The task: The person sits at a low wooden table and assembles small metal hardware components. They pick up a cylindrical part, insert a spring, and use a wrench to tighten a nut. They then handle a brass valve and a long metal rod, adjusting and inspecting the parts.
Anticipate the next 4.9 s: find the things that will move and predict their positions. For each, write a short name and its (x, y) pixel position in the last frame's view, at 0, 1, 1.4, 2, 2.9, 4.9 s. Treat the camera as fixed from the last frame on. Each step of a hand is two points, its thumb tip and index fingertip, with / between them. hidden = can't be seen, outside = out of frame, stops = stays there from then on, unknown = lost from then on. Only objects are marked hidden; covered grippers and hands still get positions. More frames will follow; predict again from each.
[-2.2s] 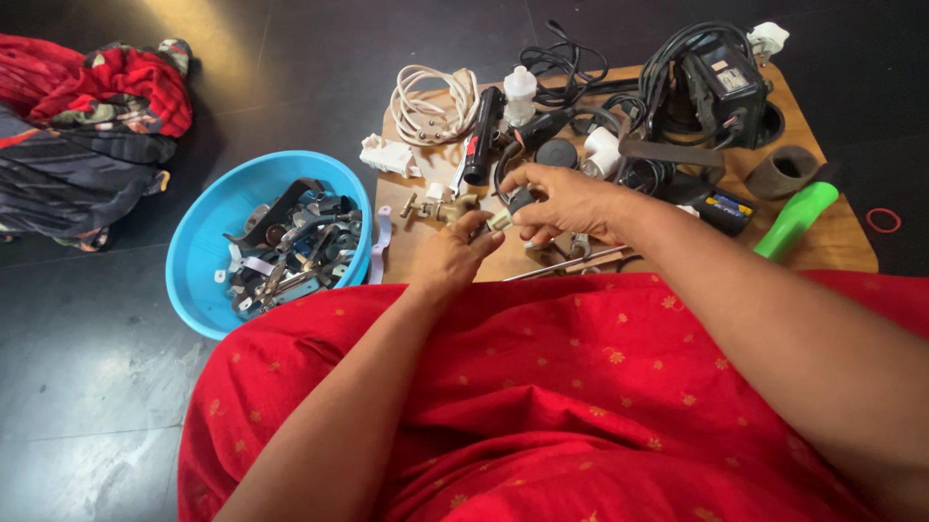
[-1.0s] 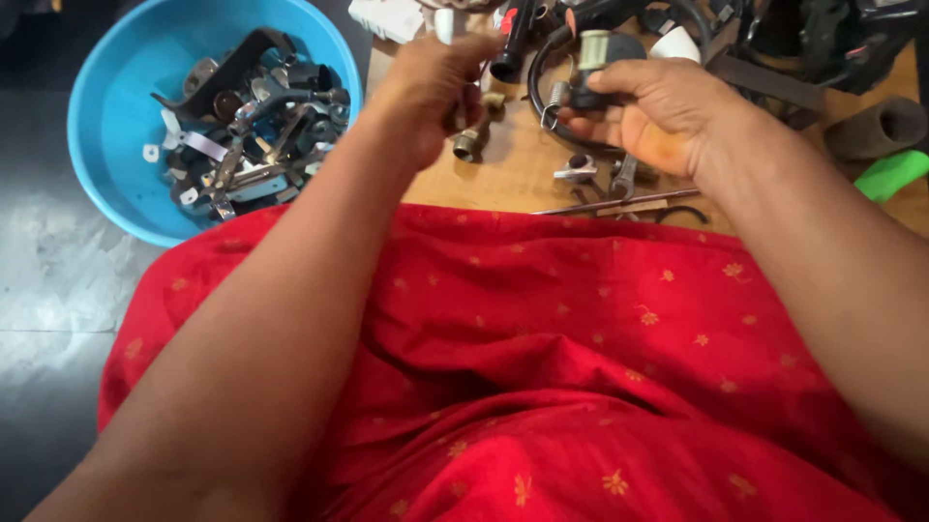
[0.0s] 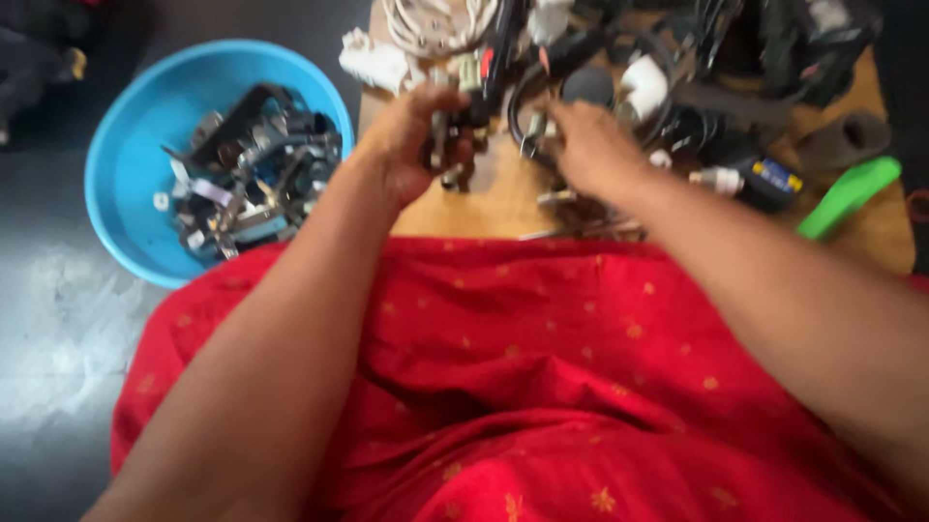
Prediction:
black and cream cylindrical fitting: (470, 93) (443, 107) (430, 97) (468, 130) (513, 86) (491, 102)
short metal tube with holes: (438, 141) (424, 146) (414, 146) (440, 164) (469, 156) (467, 172)
metal spring with hook: (534, 132) hidden hidden (595, 69) (584, 69) (541, 49)
left hand: (461, 99)/(461, 104) (430, 76)/(438, 96) (406, 76)/(424, 87) (461, 88)/(466, 104) (473, 94)/(491, 109) (475, 68)/(490, 108)
right hand: (540, 142)/(536, 109) (552, 124)/(568, 108) (566, 131)/(589, 107) (579, 66)/(576, 70) (534, 76)/(555, 77) (554, 3)/(565, 12)

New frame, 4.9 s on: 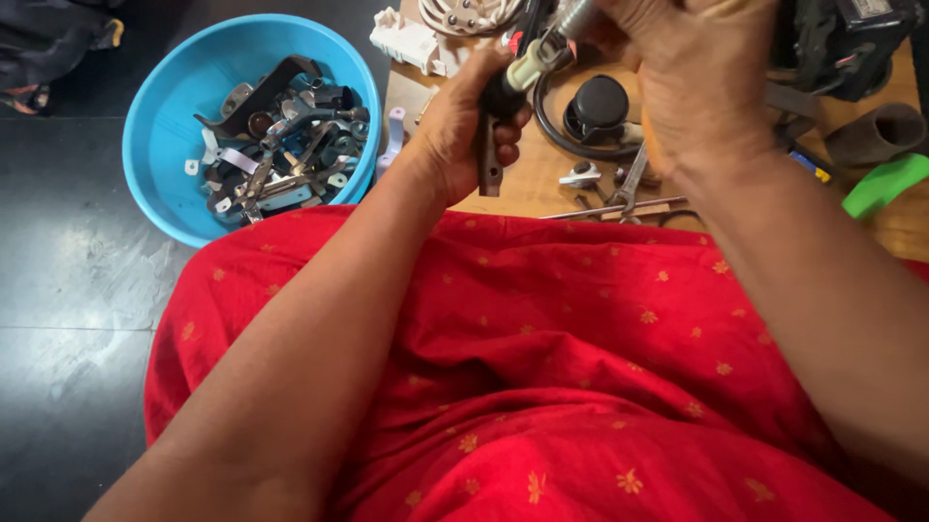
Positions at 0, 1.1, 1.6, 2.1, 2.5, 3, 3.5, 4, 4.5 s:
black and cream cylindrical fitting: (518, 80) (507, 69) (498, 73) (508, 91) (510, 90) (508, 108) (508, 85) (511, 102) (524, 126)
short metal tube with holes: (489, 152) (484, 148) (471, 150) (466, 164) (463, 164) (462, 174) (488, 162) (486, 171) (484, 187)
metal spring with hook: (576, 19) hidden (553, 69) (600, 92) (576, 88) (590, 112) (556, 107) (548, 146) (560, 127)
left hand: (503, 43)/(516, 87) (491, 33)/(502, 78) (482, 35)/(490, 72) (499, 53)/(500, 83) (497, 54)/(502, 89) (508, 72)/(506, 103) (491, 56)/(511, 98) (496, 77)/(511, 110) (516, 98)/(525, 141)
right hand: outside (556, 57)/(549, 25) (563, 82)/(553, 57) (575, 103)/(563, 86) (582, 86)/(560, 89) (577, 128)/(565, 114) (551, 65)/(535, 80) (538, 111)/(529, 124) (575, 91)/(560, 97)

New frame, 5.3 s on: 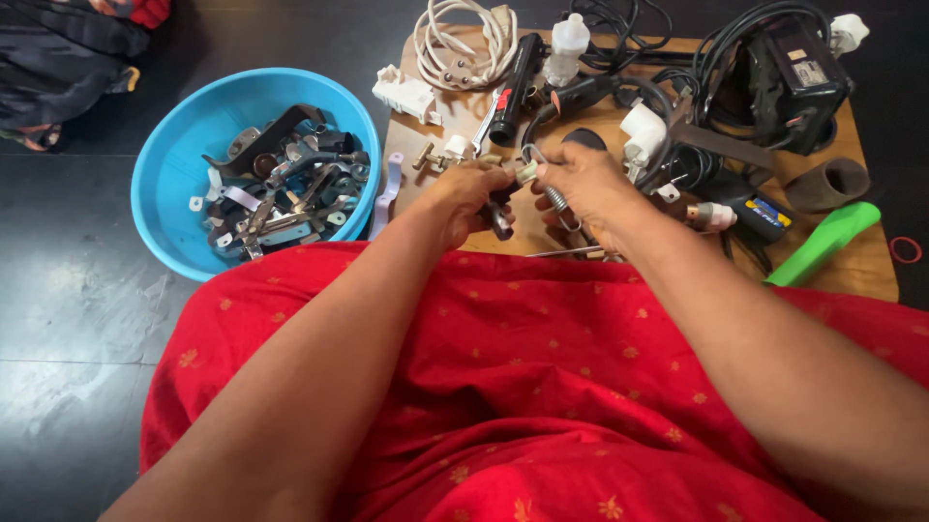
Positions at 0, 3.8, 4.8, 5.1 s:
black and cream cylindrical fitting: (518, 177) (607, 184) stops
short metal tube with holes: (498, 218) (640, 227) stops
metal spring with hook: (556, 197) hidden (638, 258) (638, 258)
right hand: (541, 171)/(536, 163) (499, 334)/(526, 104) outside outside

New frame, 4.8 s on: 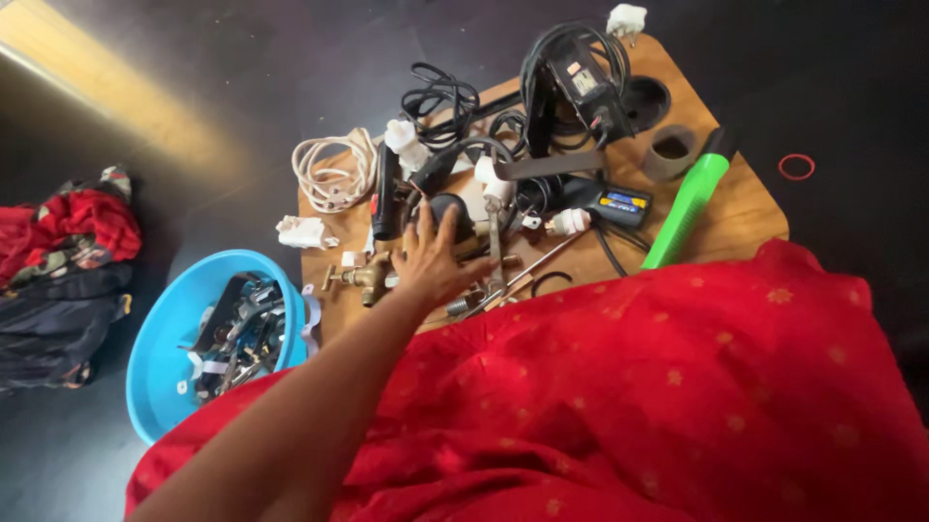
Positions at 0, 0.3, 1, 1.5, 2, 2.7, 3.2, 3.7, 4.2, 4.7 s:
long thin metal rod: (525, 271) (525, 271) (525, 271) (525, 271) (525, 271) (525, 271) (525, 271) (525, 271) (492, 281) (444, 234)
left hand: (495, 264)/(450, 201) (481, 263)/(442, 203) (452, 283)/(425, 225) (428, 302)/(422, 266) (422, 307)/(414, 281) (418, 314)/(413, 288) (436, 332)/(438, 311) (434, 322)/(433, 313) (423, 313)/(426, 305) (362, 256)/(313, 212)
right hand: (731, 181)/(799, 138) (729, 168)/(780, 137) (742, 129)/(761, 107) (545, 196)/(541, 179) (500, 259)/(504, 238) (464, 283)/(461, 274) (466, 280)/(467, 280) (472, 289)/(458, 283) (460, 279)/(447, 270) (437, 199)/(437, 203)

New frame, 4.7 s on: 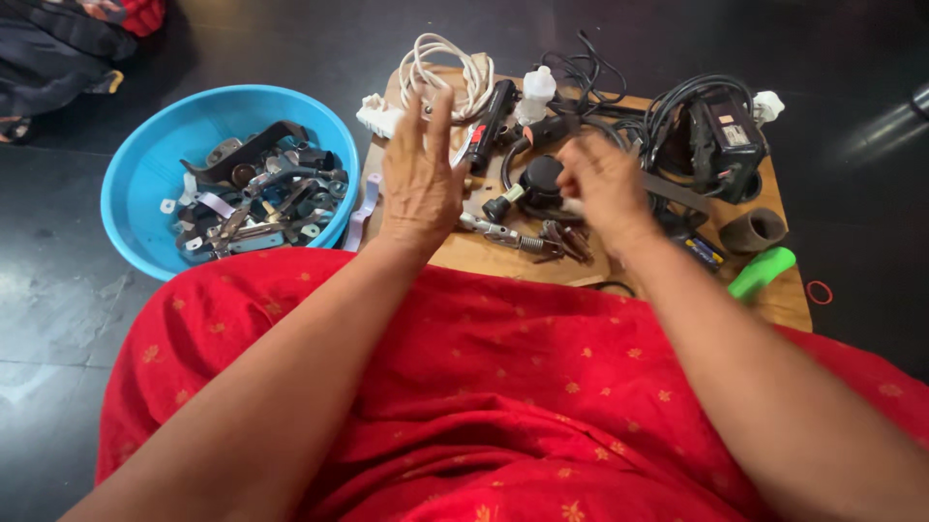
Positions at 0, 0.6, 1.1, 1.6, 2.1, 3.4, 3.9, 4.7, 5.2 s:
short metal tube with holes: (491, 229) (492, 230) (470, 185) (442, 130) (406, 139) (428, 164) (385, 162) (436, 167) (387, 161)
long thin metal rod: (617, 193) (623, 83) (666, 215) (580, 167) (595, 192) (521, 200) (531, 189) (533, 197) (592, 184)
left hand: (469, 173)/(459, 104) (454, 239)/(472, 212) (480, 202)/(468, 193) (399, 112)/(419, 100) (374, 125)/(389, 120) (378, 124)/(402, 138) (334, 133)/(359, 139) (399, 134)/(416, 137) (345, 125)/(375, 134)
right hand: (568, 154)/(560, 158) (628, 110)/(620, 112) (595, 203)/(599, 193) (593, 170)/(587, 166) (571, 186)/(563, 169) (510, 196)/(530, 215) (527, 197)/(544, 200) (538, 206)/(545, 213) (618, 192)/(618, 210)

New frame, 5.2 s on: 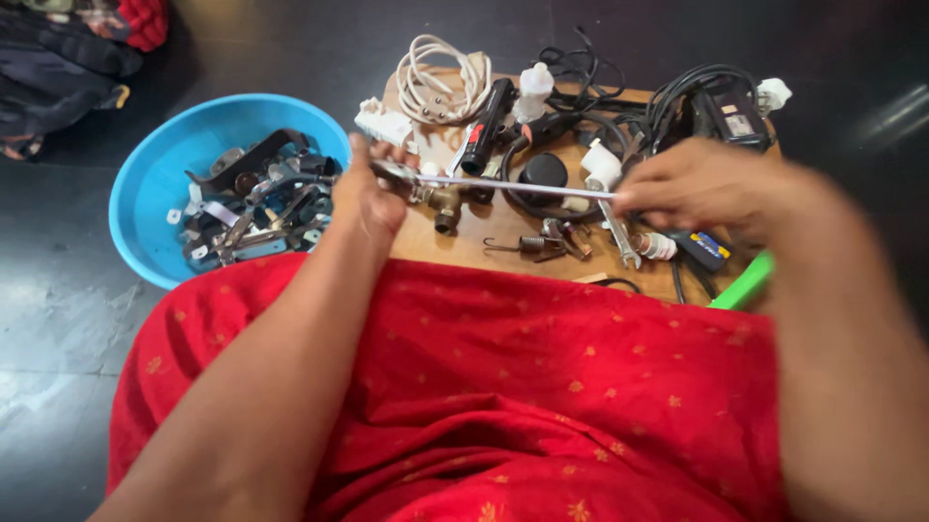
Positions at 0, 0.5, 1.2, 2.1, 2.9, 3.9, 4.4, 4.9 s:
short metal tube with holes: (395, 173) (410, 149) (429, 161) (417, 159) (419, 164) (415, 179) (420, 178) (426, 173)
long thin metal rod: (595, 194) (634, 169) (612, 187) (599, 191) (609, 183) (607, 185) (612, 192) (600, 200)
left hand: (354, 138)/(382, 146) (396, 119)/(415, 126) (438, 145)/(438, 142) (401, 133)/(417, 144) (404, 136)/(422, 146) (406, 147)/(424, 159) (418, 150)/(428, 162) (423, 146)/(427, 159)
right hand: (623, 200)/(623, 218) (673, 180)/(660, 168) (622, 194)/(627, 209) (596, 178)/(614, 201) (624, 191)/(633, 215) (626, 194)/(632, 212) (628, 201)/(634, 216) (614, 204)/(621, 218)

